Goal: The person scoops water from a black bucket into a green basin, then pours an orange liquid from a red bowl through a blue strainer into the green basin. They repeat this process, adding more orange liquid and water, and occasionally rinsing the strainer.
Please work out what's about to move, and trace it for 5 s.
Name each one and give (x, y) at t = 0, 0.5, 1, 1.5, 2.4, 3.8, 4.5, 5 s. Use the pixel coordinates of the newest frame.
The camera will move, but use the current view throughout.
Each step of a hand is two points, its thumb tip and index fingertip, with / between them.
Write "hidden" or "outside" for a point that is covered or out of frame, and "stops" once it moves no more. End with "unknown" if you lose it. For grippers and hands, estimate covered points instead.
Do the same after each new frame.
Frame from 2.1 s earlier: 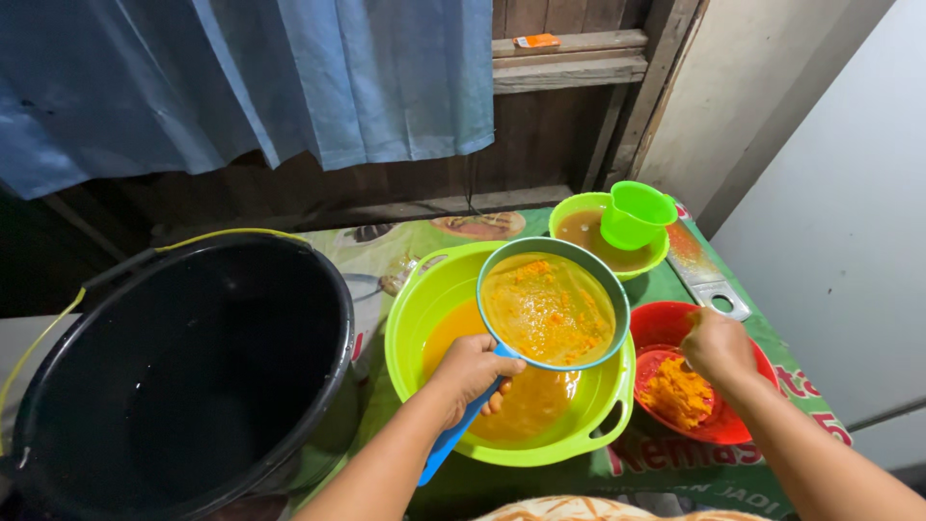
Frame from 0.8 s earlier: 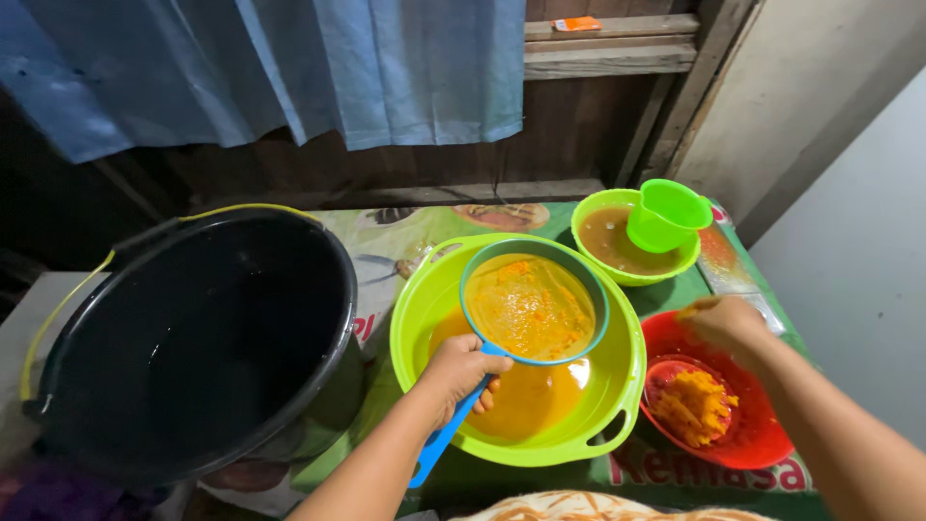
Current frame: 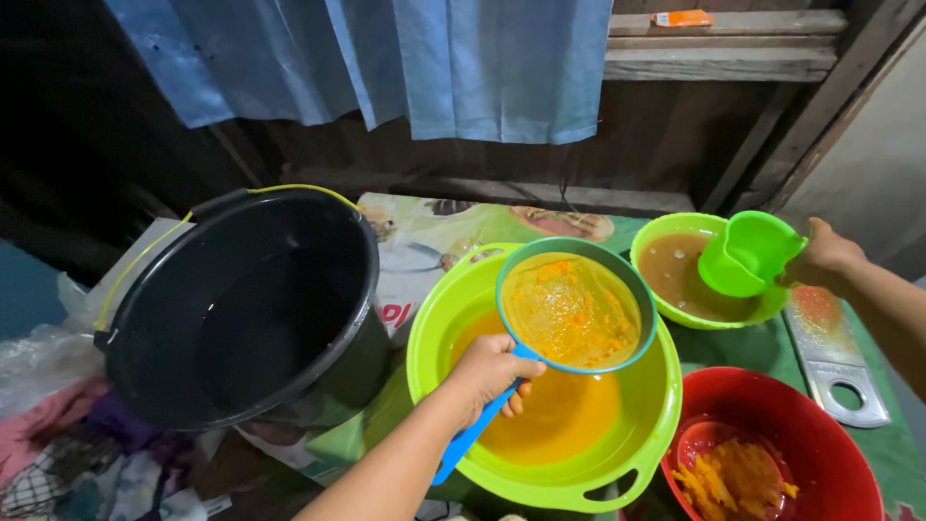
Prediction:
blue-handled strainer: (570, 311) (538, 337) (528, 361) (519, 362) stops
green plastic measuring cup: (750, 255) (743, 279) (732, 205) (495, 188) (238, 284) (282, 308) (339, 245) (584, 338)
left hand: (541, 367)/(531, 368) (515, 391)/(507, 387) (500, 404)/(486, 404) (495, 320)/(485, 315) (230, 284)/(235, 297) (224, 292)/(222, 298) (260, 222)/(256, 224) (531, 289)/(532, 286)
right hand: (765, 271)/(805, 229) (787, 286)/(806, 287) (787, 229)/(795, 218) (555, 230)/(550, 221) (336, 265)/(334, 247) (319, 266)/(319, 254) (535, 241)/(524, 244) (790, 347)/(762, 350)

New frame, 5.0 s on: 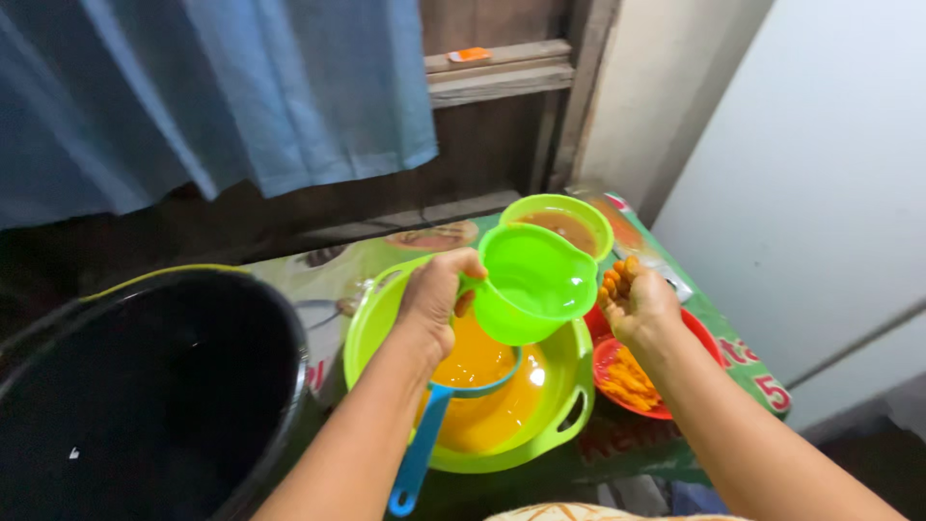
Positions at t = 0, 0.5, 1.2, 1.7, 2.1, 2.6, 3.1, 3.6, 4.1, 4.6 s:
green plastic measuring cup: (531, 284) (609, 316) (645, 299) (643, 286) (617, 277) (591, 281) (518, 272) (158, 323) (94, 403) (192, 418)
left hand: (476, 266)/(474, 265) (596, 293)/(582, 308) (654, 301)/(632, 307) (663, 327)/(654, 326) (643, 305)/(624, 309) (595, 285)/(574, 296) (477, 263)/(481, 277) (106, 341)/(111, 373) (146, 420)/(140, 429) (166, 397)/(161, 409)
right hand: (634, 261)/(621, 270) (640, 319)/(621, 313) (627, 321)/(608, 319) (588, 321)/(582, 325) (631, 338)/(624, 339) (638, 348)/(631, 336) (562, 267)/(554, 260) (274, 319)/(256, 315) (225, 395)/(239, 378) (225, 388)/(241, 373)

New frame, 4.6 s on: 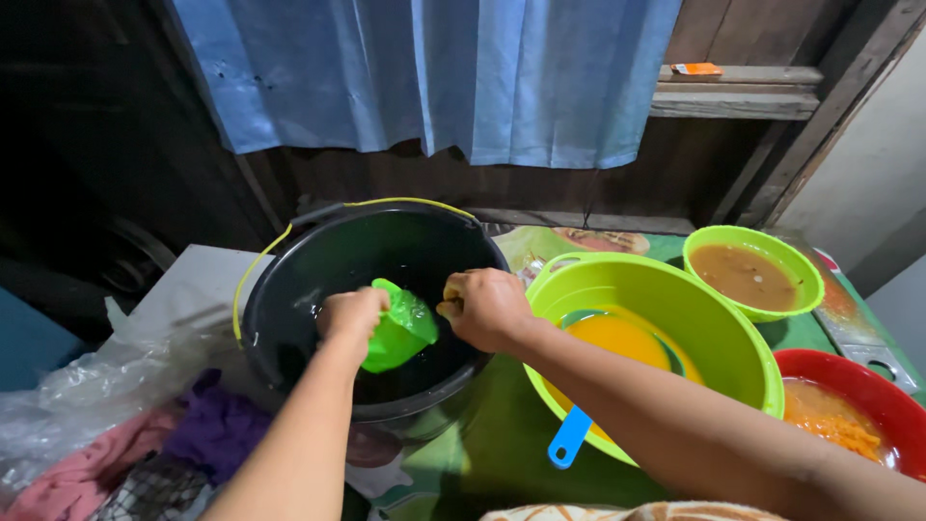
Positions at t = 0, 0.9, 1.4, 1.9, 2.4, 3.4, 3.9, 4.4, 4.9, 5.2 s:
green plastic measuring cup: (395, 327) (513, 224) (788, 312) (866, 363) (901, 333) (646, 213) (408, 269) (400, 342) (413, 256) (505, 206)
left hand: (384, 304)/(376, 311) (459, 207)/(453, 214) (739, 278)/(732, 283) (864, 344)/(828, 347) (913, 382)/(894, 378) (625, 209)/(608, 232) (409, 262)/(390, 273) (396, 320)/(390, 327) (366, 241)/(363, 246) (454, 185)/(446, 191)
right hand: (441, 309)/(453, 302) (639, 234)/(626, 253) (871, 343)/(852, 350) (818, 405)/(808, 388) (816, 362)/(795, 361) (679, 401)/(667, 391) (596, 420)/(587, 410) (598, 424)/(585, 410) (630, 412)/(615, 392) (691, 402)/(679, 387)

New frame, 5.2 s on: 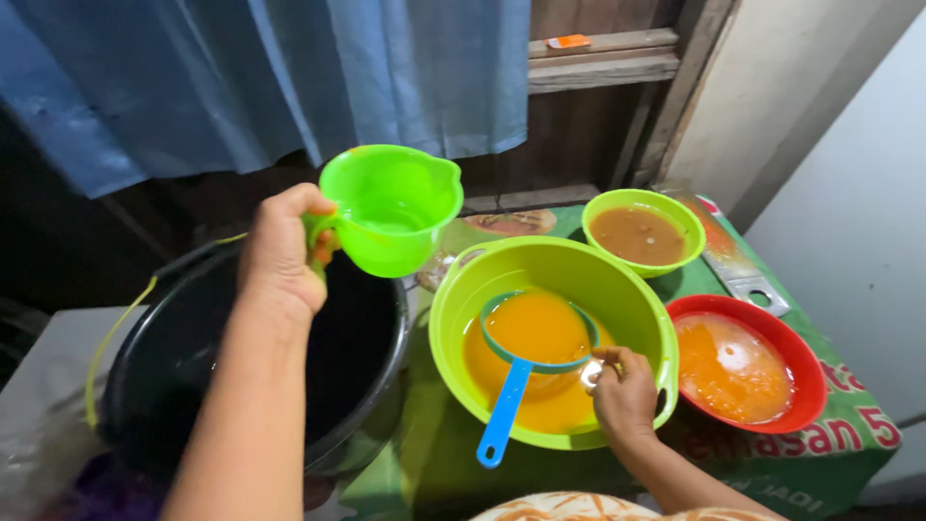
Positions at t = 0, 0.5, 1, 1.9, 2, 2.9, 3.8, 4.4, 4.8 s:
blue-handled strainer: (535, 334) (535, 334) (535, 334) (535, 334) (535, 334) (535, 334) (535, 334) (529, 334) (558, 311)
green plastic measuring cup: (389, 210) (612, 262) (682, 301) (738, 282) (743, 287) (327, 277) (338, 332) stops
left hand: (325, 196)/(319, 203) (580, 232)/(577, 236) (683, 271)/(662, 282) (751, 329)/(737, 324) (751, 340)/(740, 332) (374, 272)/(393, 289) (494, 360)/(475, 375) (519, 390)/(497, 362) (527, 383)/(526, 368)
right hand: (608, 367)/(597, 355) (647, 383)/(628, 368) (648, 385)/(631, 370) (632, 394)/(629, 368) (633, 395)/(629, 365) (517, 279)/(505, 267) (490, 320)/(484, 310) (542, 304)/(534, 301) (604, 292)/(597, 290)

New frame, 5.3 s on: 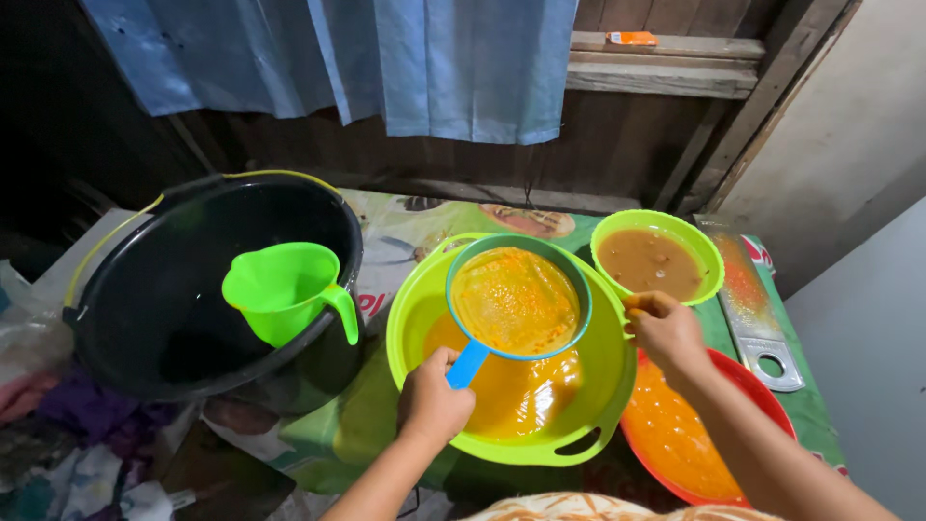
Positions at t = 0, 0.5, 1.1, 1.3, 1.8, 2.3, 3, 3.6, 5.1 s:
blue-handled strainer: (514, 302) (547, 317) (547, 319) (543, 318) (544, 313) (546, 310) (540, 312) (551, 307) (555, 296)
left hand: (457, 388)/(459, 366) (482, 404)/(486, 382) (485, 409)/(487, 386) (485, 404)/(487, 381) (483, 398)/(486, 376) (483, 397)/(485, 376) (481, 394)/(483, 372) (487, 391)/(492, 369) (492, 372)/(498, 353)
right hand: (631, 312)/(625, 306) (658, 431)/(661, 383) (659, 440)/(664, 439) (653, 432)/(644, 436) (672, 393)/(675, 401) (658, 421)/(652, 376) (665, 452)/(675, 456) (656, 400)/(650, 401) (661, 412)/(656, 396)

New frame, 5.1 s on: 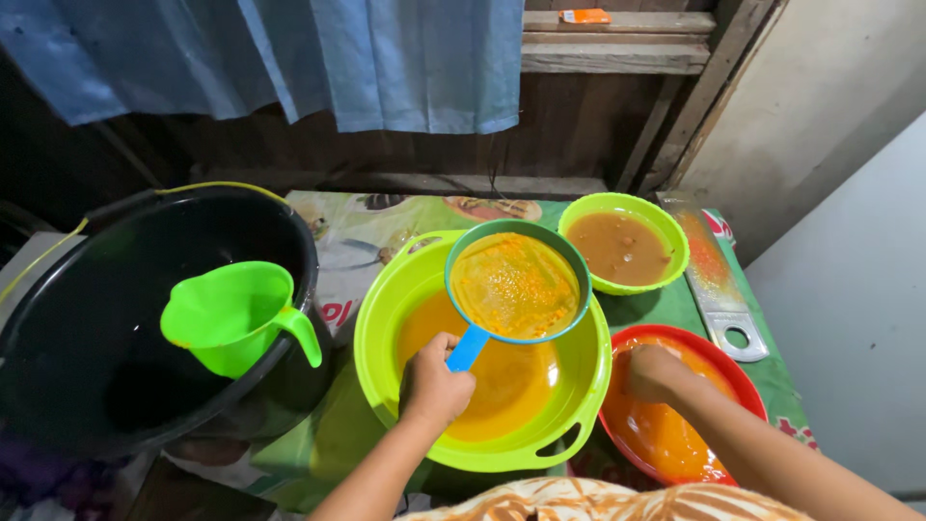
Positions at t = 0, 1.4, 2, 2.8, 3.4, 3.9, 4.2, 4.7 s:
blue-handled strainer: (514, 287) (504, 286) (476, 291) (446, 309) (418, 307) (442, 312) (450, 304) (435, 308)
green plastic measuring cup: (231, 317) (231, 317) (231, 317) (231, 317) (196, 333) (218, 299) (187, 309) (303, 229)
left hand: (457, 374)/(461, 353) (448, 375)/(450, 355) (435, 390)/(435, 369) (424, 392)/(405, 388) (371, 402)/(363, 385) (386, 400)/(379, 392) (396, 396)/(387, 389) (406, 386)/(389, 381)
right hand: (630, 387)/(625, 372) (639, 343)/(634, 334) (544, 373)/(535, 357) (500, 300)/(492, 277) (261, 341)/(265, 301) (272, 277)/(273, 254) (242, 276)/(242, 249) (379, 182)/(377, 176)

